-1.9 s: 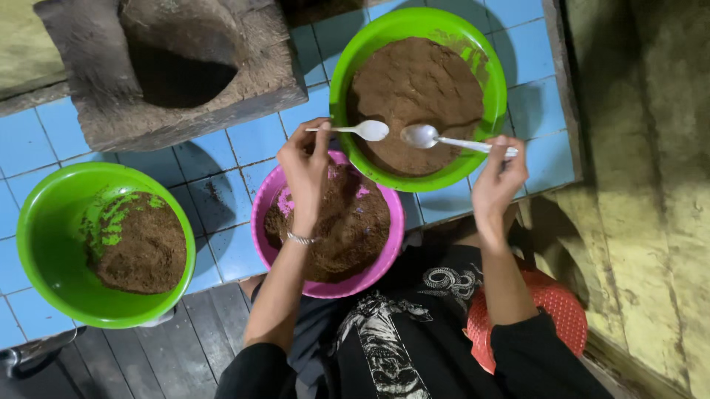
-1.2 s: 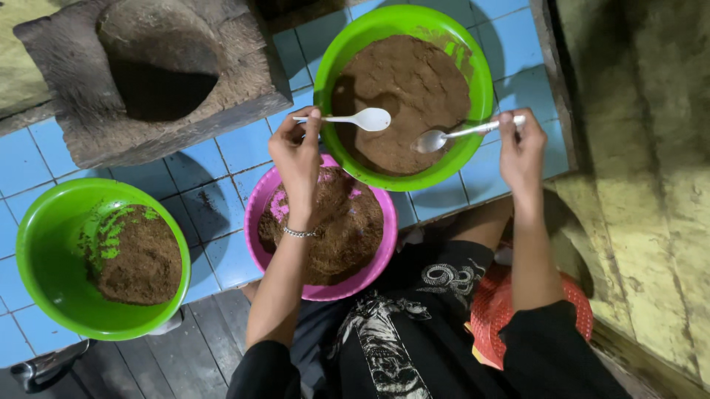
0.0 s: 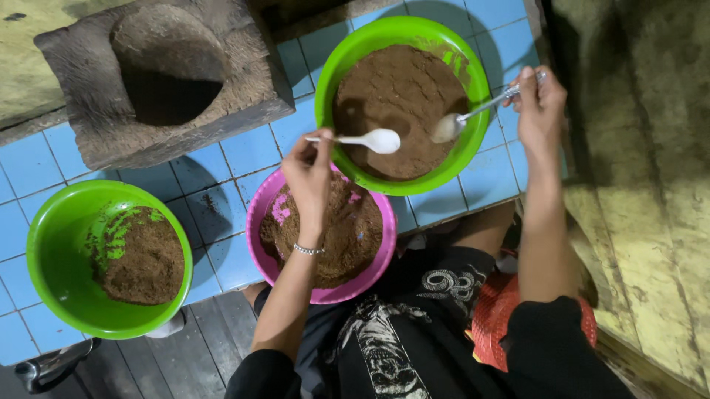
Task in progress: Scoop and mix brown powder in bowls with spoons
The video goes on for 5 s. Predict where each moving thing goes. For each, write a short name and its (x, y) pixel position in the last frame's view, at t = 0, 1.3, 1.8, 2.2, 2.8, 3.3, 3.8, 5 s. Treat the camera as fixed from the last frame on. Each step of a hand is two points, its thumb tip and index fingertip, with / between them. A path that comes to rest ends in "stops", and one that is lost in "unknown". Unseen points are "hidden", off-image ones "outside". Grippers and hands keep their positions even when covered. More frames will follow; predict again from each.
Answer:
white plastic spoon: (365, 140) (303, 149) (261, 242) (272, 246) (272, 241) (299, 259) (296, 243) (313, 217)
metal spoon: (484, 106) (439, 143) (342, 218) (350, 219) (371, 210) (375, 211) (380, 206) (437, 171)
left hand: (328, 134)/(334, 135) (269, 159)/(270, 152) (234, 256)/(240, 252) (243, 256)/(248, 249) (241, 256)/(245, 249) (280, 253)/(286, 248) (270, 245)/(277, 238) (279, 223)/(280, 215)
right hand: (528, 68)/(518, 86) (491, 135)/(470, 144) (362, 213)/(357, 214) (372, 204)/(366, 204) (399, 194)/(392, 196) (402, 196)/(396, 200) (411, 192)/(404, 196) (482, 152)/(470, 158)

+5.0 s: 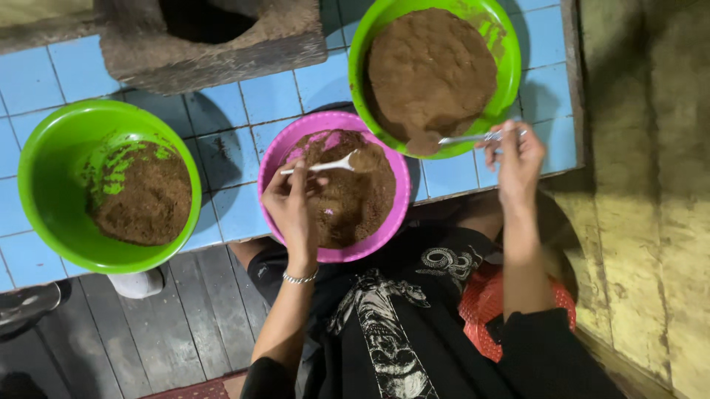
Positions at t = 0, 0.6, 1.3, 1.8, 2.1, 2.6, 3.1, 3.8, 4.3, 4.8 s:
white plastic spoon: (338, 164) (456, 107) (419, 109) (417, 112) (418, 114) (420, 110) (450, 106) (412, 92) (408, 103) (398, 105)
metal spoon: (461, 139) (523, 71) (529, 114) (535, 108) (528, 101) (528, 76) (517, 64) (513, 60) (511, 62) (494, 87)
left hand: (304, 165)/(305, 158) (437, 118)/(436, 112) (388, 116)/(389, 111) (386, 119)/(386, 114) (386, 120)/(388, 115) (389, 115)/(390, 110) (428, 98)/(429, 97) (384, 78)/(387, 76) (381, 86)/(383, 89) (375, 91)/(375, 89)
right hand: (511, 123)/(496, 129) (568, 45)/(555, 60) (573, 86)/(562, 102) (594, 88)/(579, 100) (577, 82)/(562, 96) (585, 43)/(568, 62) (547, 20)/(537, 39) (544, 19)/(531, 39) (533, 21)/(525, 41) (512, 48)/(509, 67)

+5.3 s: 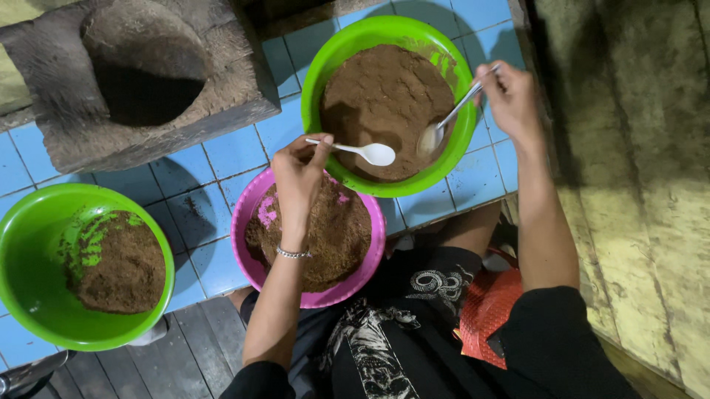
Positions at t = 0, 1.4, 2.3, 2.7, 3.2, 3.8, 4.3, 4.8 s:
white plastic spoon: (361, 151) (369, 163) (373, 131) (357, 115) (351, 124) (349, 123) (348, 126) (340, 130)
metal spoon: (456, 110) (450, 121) (461, 77) (474, 74) (455, 93) (447, 77) (441, 65) (437, 74)
left hand: (330, 138)/(334, 141) (345, 155)/(348, 153) (347, 117)/(351, 119) (325, 111)/(328, 109) (315, 124)/(320, 122) (317, 122)/(320, 120) (316, 125)/(320, 125) (306, 130)/(312, 131)
right hand: (480, 67)/(476, 86) (484, 86)/(474, 101) (495, 29)/(487, 54) (529, 45)/(511, 57) (501, 92)/(483, 98) (483, 77)/(472, 81) (475, 58)/(465, 65) (467, 70)/(462, 74)

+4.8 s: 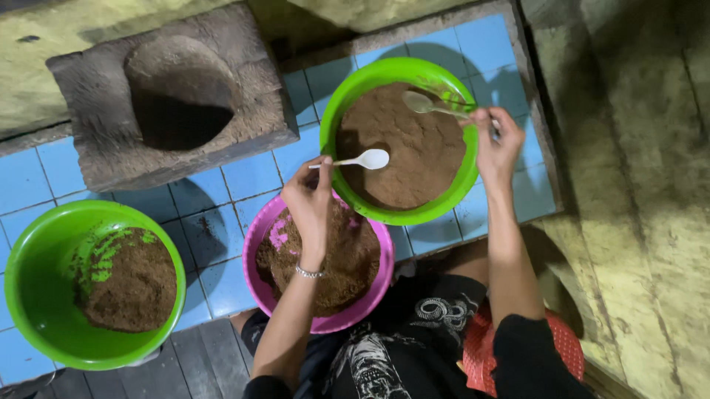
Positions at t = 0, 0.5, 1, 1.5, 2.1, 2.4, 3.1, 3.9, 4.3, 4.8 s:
white plastic spoon: (357, 161) (360, 161) (359, 164) (354, 161) (343, 164) (326, 157) (339, 146) (349, 150) (340, 152) (308, 163)
metal spoon: (448, 112) (449, 138) (464, 151) (441, 150) (402, 133) (386, 137) (421, 156) (423, 190) (418, 182) (380, 167)
left hand: (325, 160)/(330, 160) (329, 164)/(331, 162) (332, 167)/(334, 165) (324, 171)/(328, 169) (318, 174)/(322, 175) (295, 173)/(298, 171) (314, 159)/(319, 158) (327, 166)/(327, 163) (315, 169)/(319, 167) (279, 189)/(281, 185)
right hand: (476, 110)/(472, 113) (473, 144)/(470, 147) (488, 163)/(482, 165) (456, 161)/(456, 165) (417, 147)/(418, 150) (396, 149)/(404, 148) (441, 169)/(437, 173) (437, 210)/(438, 215) (439, 200)/(436, 204) (395, 184)/(398, 184)

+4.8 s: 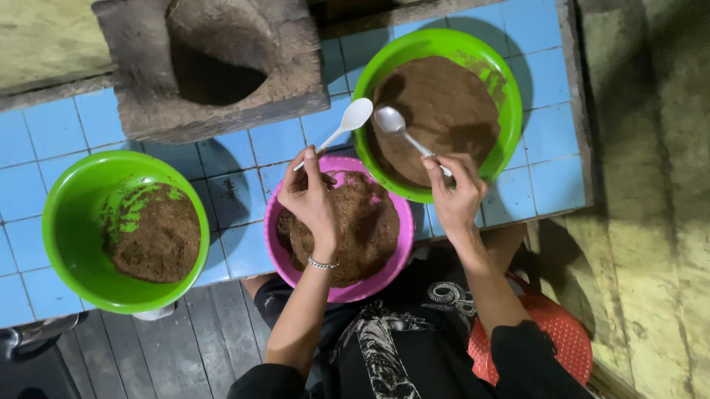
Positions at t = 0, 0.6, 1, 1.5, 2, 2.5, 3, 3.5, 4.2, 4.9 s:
white plastic spoon: (341, 130) (327, 141) (329, 142) (361, 111) (375, 117) (382, 128) (389, 138) (389, 139) (385, 143) (372, 148)
metal spoon: (413, 141) (401, 143) (413, 143) (425, 167) (439, 158) (467, 118) (444, 85) (435, 85) (421, 87) (411, 94)
left hand: (309, 154)/(312, 150) (297, 163)/(299, 158) (297, 165)/(300, 159) (343, 113)/(346, 115) (354, 122)/(357, 124) (364, 142)/(364, 139) (370, 149)/(371, 147) (372, 155)/(373, 152) (367, 157)/(370, 155) (357, 160)/(359, 159)
right hand: (426, 159)/(429, 160) (417, 159)/(415, 157) (430, 170)/(428, 165) (444, 197)/(446, 189) (456, 185)/(455, 178) (490, 143)/(480, 139) (460, 85)/(455, 89) (453, 89)/(447, 94) (435, 86)/(434, 93) (428, 99)/(428, 105)

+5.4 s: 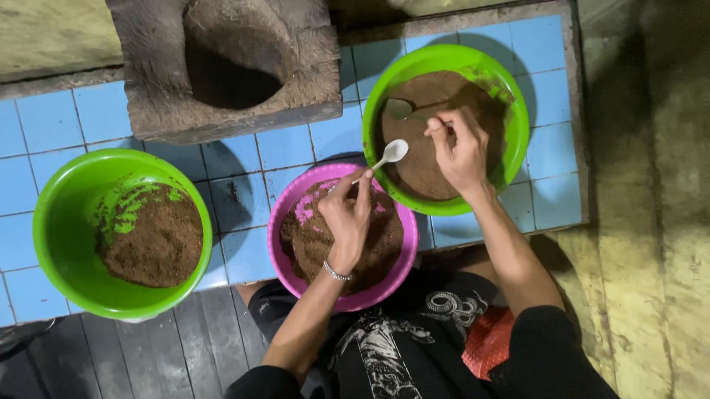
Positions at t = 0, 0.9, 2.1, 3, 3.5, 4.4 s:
white plastic spoon: (383, 161) (381, 169) (388, 144) (394, 139) (398, 146) (401, 148)
metal spoon: (424, 115) (419, 135) (481, 91) (507, 104) (517, 118) (499, 90)
left hand: (371, 175)/(371, 173) (367, 185)/(368, 182) (370, 158)/(370, 156) (376, 156)/(377, 152) (380, 158)/(381, 157) (382, 158)/(378, 155)
right hand: (433, 120)/(432, 124) (427, 142)/(429, 143) (505, 94)/(494, 101) (540, 102)/(528, 107) (553, 126)/(540, 130) (540, 86)/(527, 95)

